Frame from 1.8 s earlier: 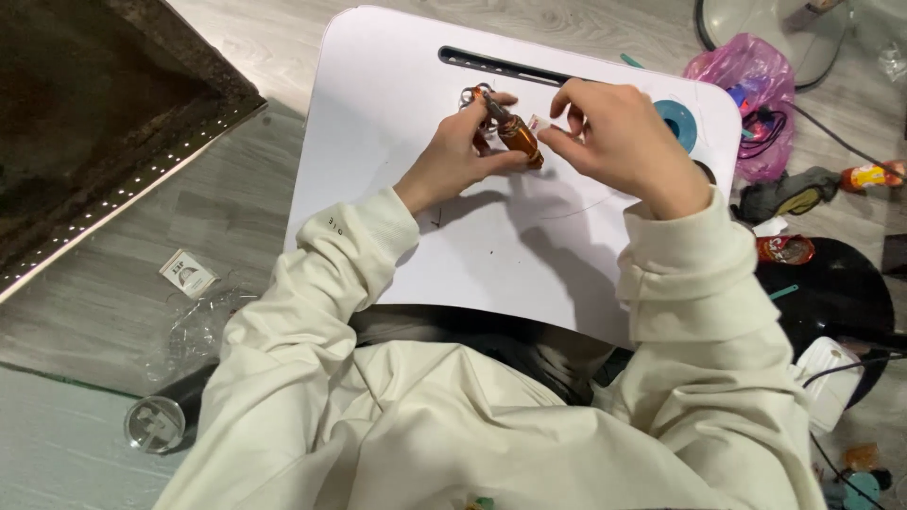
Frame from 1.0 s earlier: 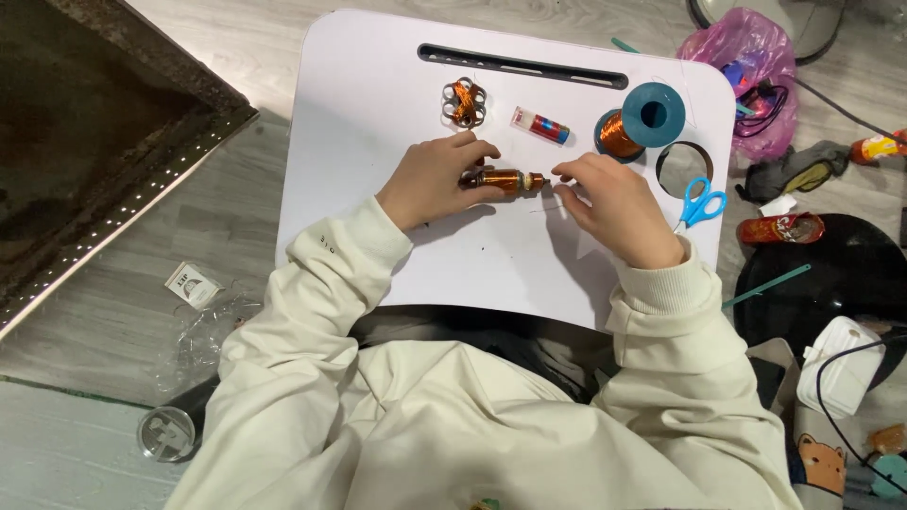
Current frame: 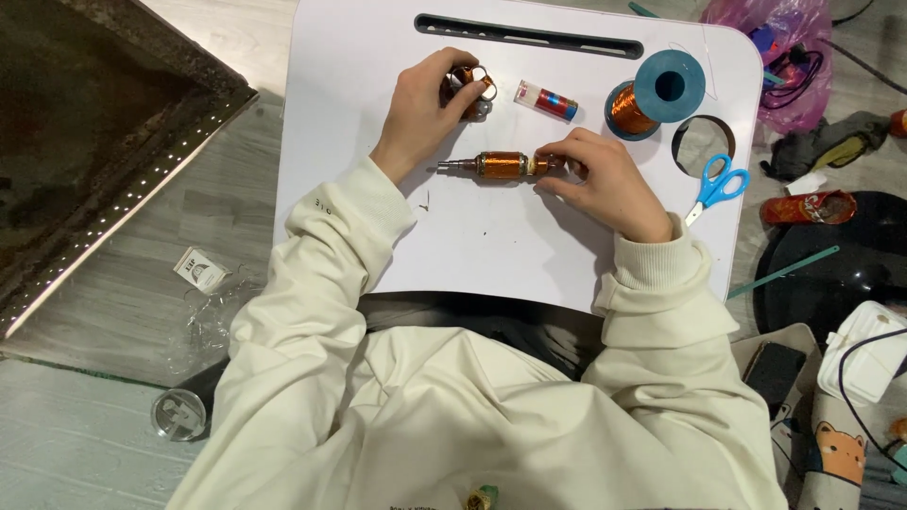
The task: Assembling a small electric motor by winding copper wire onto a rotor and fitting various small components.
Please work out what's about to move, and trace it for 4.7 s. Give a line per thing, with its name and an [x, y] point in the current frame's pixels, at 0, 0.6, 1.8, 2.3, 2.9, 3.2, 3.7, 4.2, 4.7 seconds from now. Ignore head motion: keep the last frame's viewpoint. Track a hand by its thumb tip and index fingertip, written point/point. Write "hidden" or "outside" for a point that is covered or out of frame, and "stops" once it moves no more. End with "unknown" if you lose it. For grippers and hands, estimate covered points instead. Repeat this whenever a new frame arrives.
copper-wound rotor with steel shaft: [500, 166] [529, 171] [520, 181] [507, 181] [506, 177] [503, 174] [503, 177] [502, 179] [497, 156]
metal ring cluster wound with copper wire: [469, 91] [475, 108] [476, 118] [475, 116] [477, 117] [479, 116] [479, 115] [477, 118] [474, 110]
left hand: [481, 81]/[478, 75] [478, 79]/[484, 79] [488, 82]/[483, 84] [485, 79]/[473, 27] [484, 81]/[488, 74] [484, 85]/[486, 82] stops
right hand: [539, 185]/[537, 158] [544, 172]/[544, 149] [542, 177]/[541, 146] [542, 181]/[545, 128] [554, 168]/[547, 146] [559, 168]/[552, 141] [559, 166]/[549, 146] [557, 164]/[549, 148] [554, 160]/[548, 156]

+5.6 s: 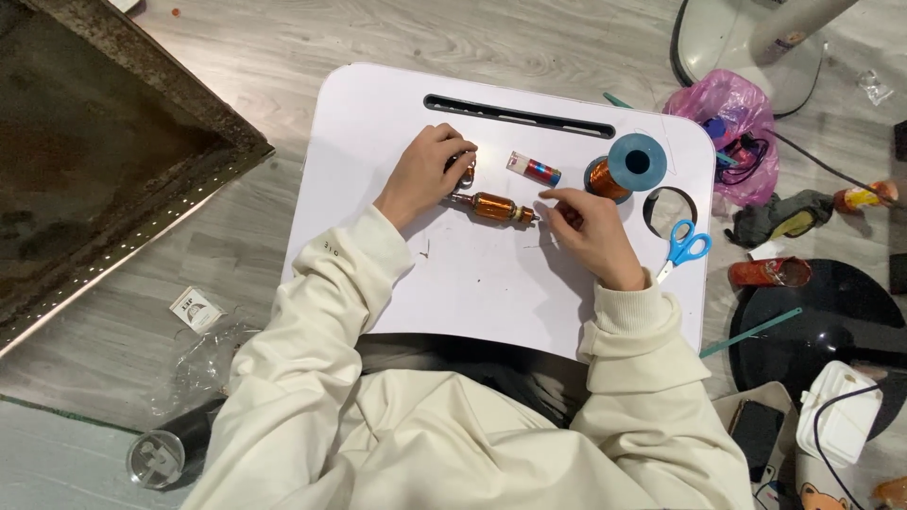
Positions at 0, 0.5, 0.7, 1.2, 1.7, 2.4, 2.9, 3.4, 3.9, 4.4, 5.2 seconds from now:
metal ring cluster wound with copper wire: [461, 169] [460, 164] [461, 163] [458, 156] [519, 132] [518, 166] [470, 181] [480, 212] [462, 211] [463, 213] [469, 219]
red and blue lighter: [534, 169] [534, 169] [541, 180] [567, 183] [603, 185] [675, 162] [672, 160] [660, 259] [701, 172] [623, 212] [614, 219]
left hand: [473, 155]/[474, 150] [475, 150]/[473, 141] [474, 161]/[473, 151] [474, 169]/[469, 144] [563, 162]/[562, 117] [577, 182]/[579, 186] [547, 182]/[535, 198] [551, 226]/[540, 234] [540, 216]/[533, 229] [534, 210]/[529, 222] [540, 222]/[529, 229]
right hand: [549, 211]/[538, 191] [550, 196]/[560, 171] [553, 194]/[557, 181] [575, 182]/[579, 170] [556, 162]/[541, 172] [625, 152]/[602, 176] [613, 169]/[613, 130] [579, 216]/[590, 222] [636, 168]/[651, 113] [641, 200]/[595, 242] [625, 205]/[591, 244]

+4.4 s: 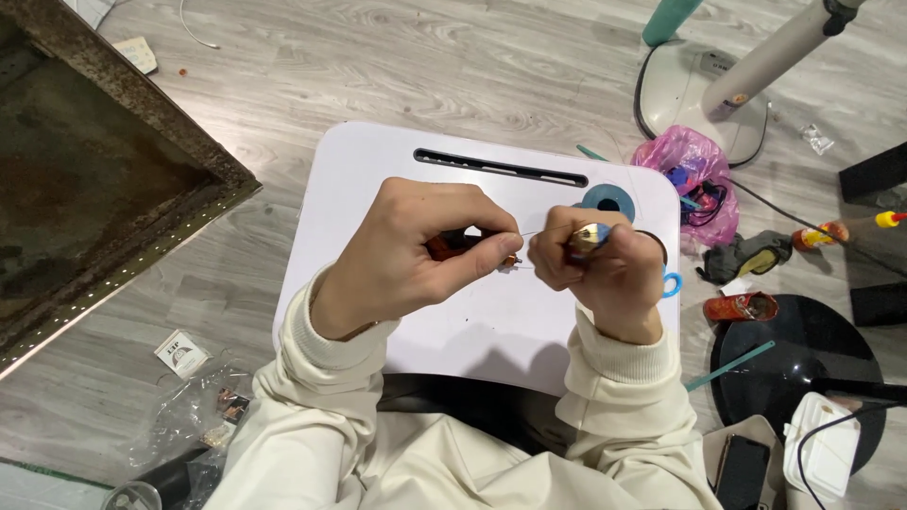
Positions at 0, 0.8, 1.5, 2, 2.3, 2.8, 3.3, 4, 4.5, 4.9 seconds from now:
right hand: [607, 230]/[572, 269] [595, 235]/[568, 271] [594, 238]/[569, 271] [592, 238]/[569, 269] [593, 236]/[572, 269] [588, 237]/[571, 269] [587, 238]/[568, 270] [573, 240]/[549, 258] [603, 224]/[566, 267] [588, 230]/[569, 274]

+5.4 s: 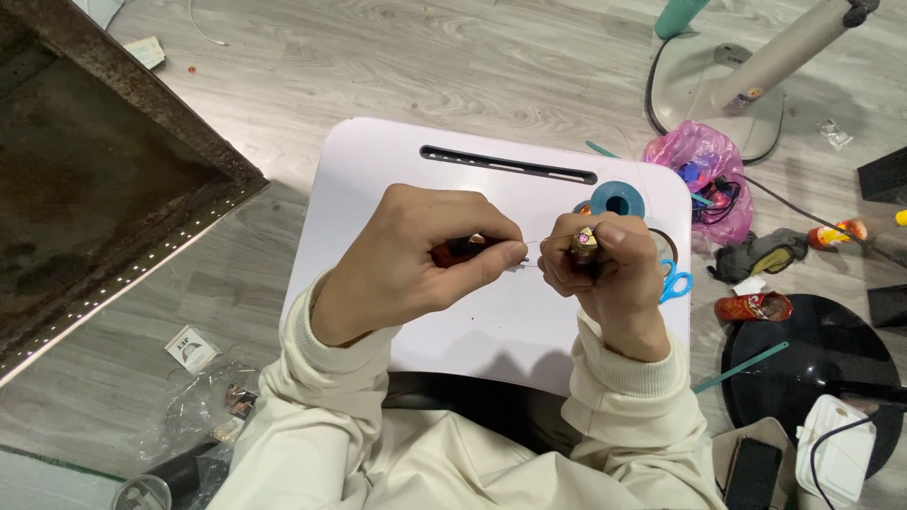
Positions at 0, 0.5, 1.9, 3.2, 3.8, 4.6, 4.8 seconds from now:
metal ring cluster wound with copper wire: [461, 249] [462, 251] [460, 252] [398, 163] hidden hidden hidden
red and blue lighter: [585, 244] [583, 244] [579, 249] [550, 233] [546, 238] stops
left hand: [521, 248]/[516, 257] [522, 250]/[516, 257] [522, 251]/[514, 257] [411, 169]/[406, 185] [392, 183]/[395, 183] [396, 185]/[407, 191] [402, 184]/[411, 192]
right hand: [595, 230]/[575, 273] [594, 230]/[566, 270] [591, 234]/[565, 276] [534, 237]/[546, 233] [533, 239]/[541, 234] [533, 237]/[536, 226] [533, 238]/[535, 226]

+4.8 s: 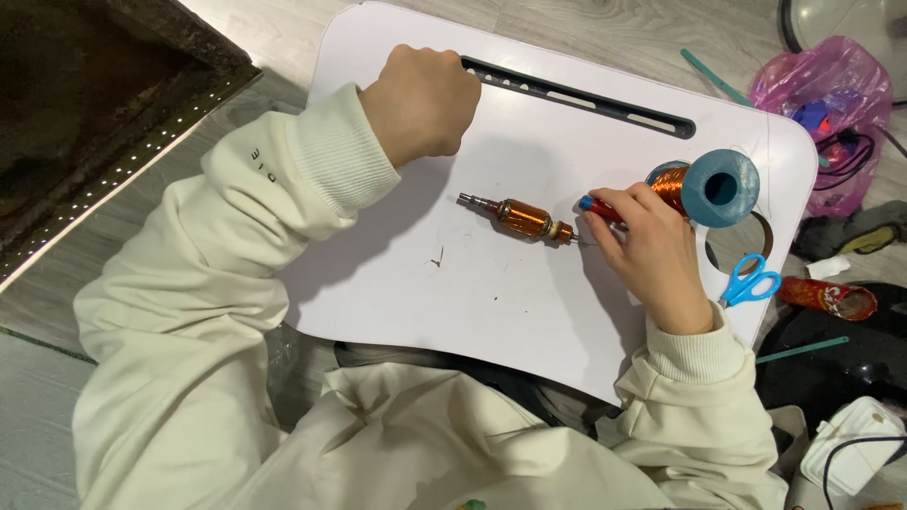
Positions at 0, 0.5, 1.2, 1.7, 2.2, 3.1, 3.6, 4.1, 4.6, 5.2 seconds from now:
metal ring cluster wound with copper wire: hidden [360, 50] outside [499, 51] [536, 111] [730, 69] [768, 88] [761, 109] [765, 116] [790, 124]
red and blue lighter: [601, 210] [600, 213] [599, 200] [604, 198] [590, 193] [626, 189] stops
left hand: [425, 114]/[437, 125] [382, 52]/[373, 51] outside [524, 54]/[530, 47] [569, 100]/[566, 115] outside outside outside outside outside
right hand: [589, 213]/[594, 195] [589, 220]/[596, 199] [583, 204]/[592, 191] [589, 199]/[595, 184] [579, 205]/[598, 181] [726, 94]/[700, 55] [716, 109]/[689, 93] [727, 120]/[704, 118] [725, 121]/[714, 112] [760, 125]/[736, 98]

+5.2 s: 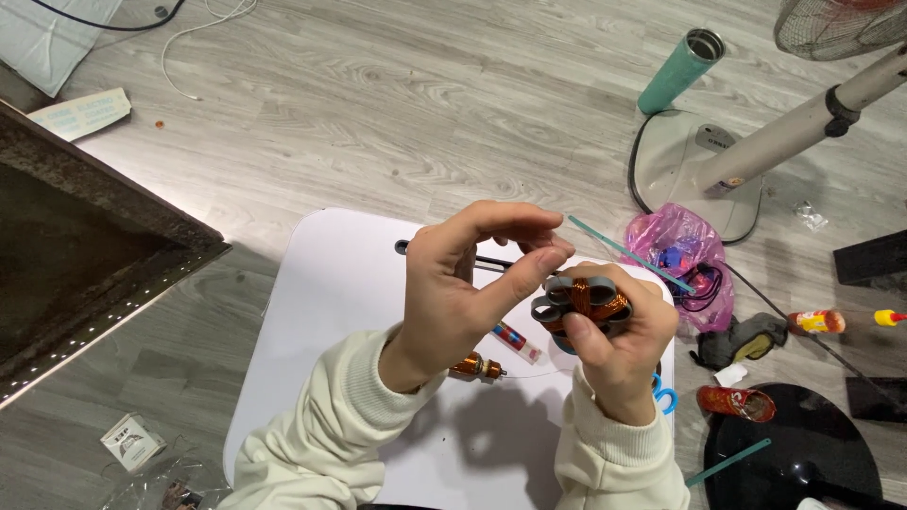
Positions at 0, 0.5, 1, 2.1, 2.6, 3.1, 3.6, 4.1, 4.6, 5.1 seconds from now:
metal ring cluster wound with copper wire: [581, 305] [585, 305] [582, 309] [565, 316] [545, 334] [556, 328] [558, 339] [553, 341] [557, 340] [547, 338]
left hand: [562, 258]/[556, 221] [551, 254]/[537, 205] [569, 263]/[568, 243] [537, 256]/[531, 258] [532, 254]/[524, 260] [486, 217]/[491, 224] [543, 253]/[566, 240] [536, 249]/[544, 246] [546, 251]/[567, 242] [545, 266]/[554, 270]
right hand: [560, 309]/[556, 287] [572, 309]/[565, 286] [567, 313]/[561, 290] [550, 315]/[546, 279] [562, 299]/[529, 292] [573, 293]/[538, 287] [578, 302]/[539, 299] [565, 302]/[530, 307] [571, 299]/[535, 302] [560, 301]/[529, 303]

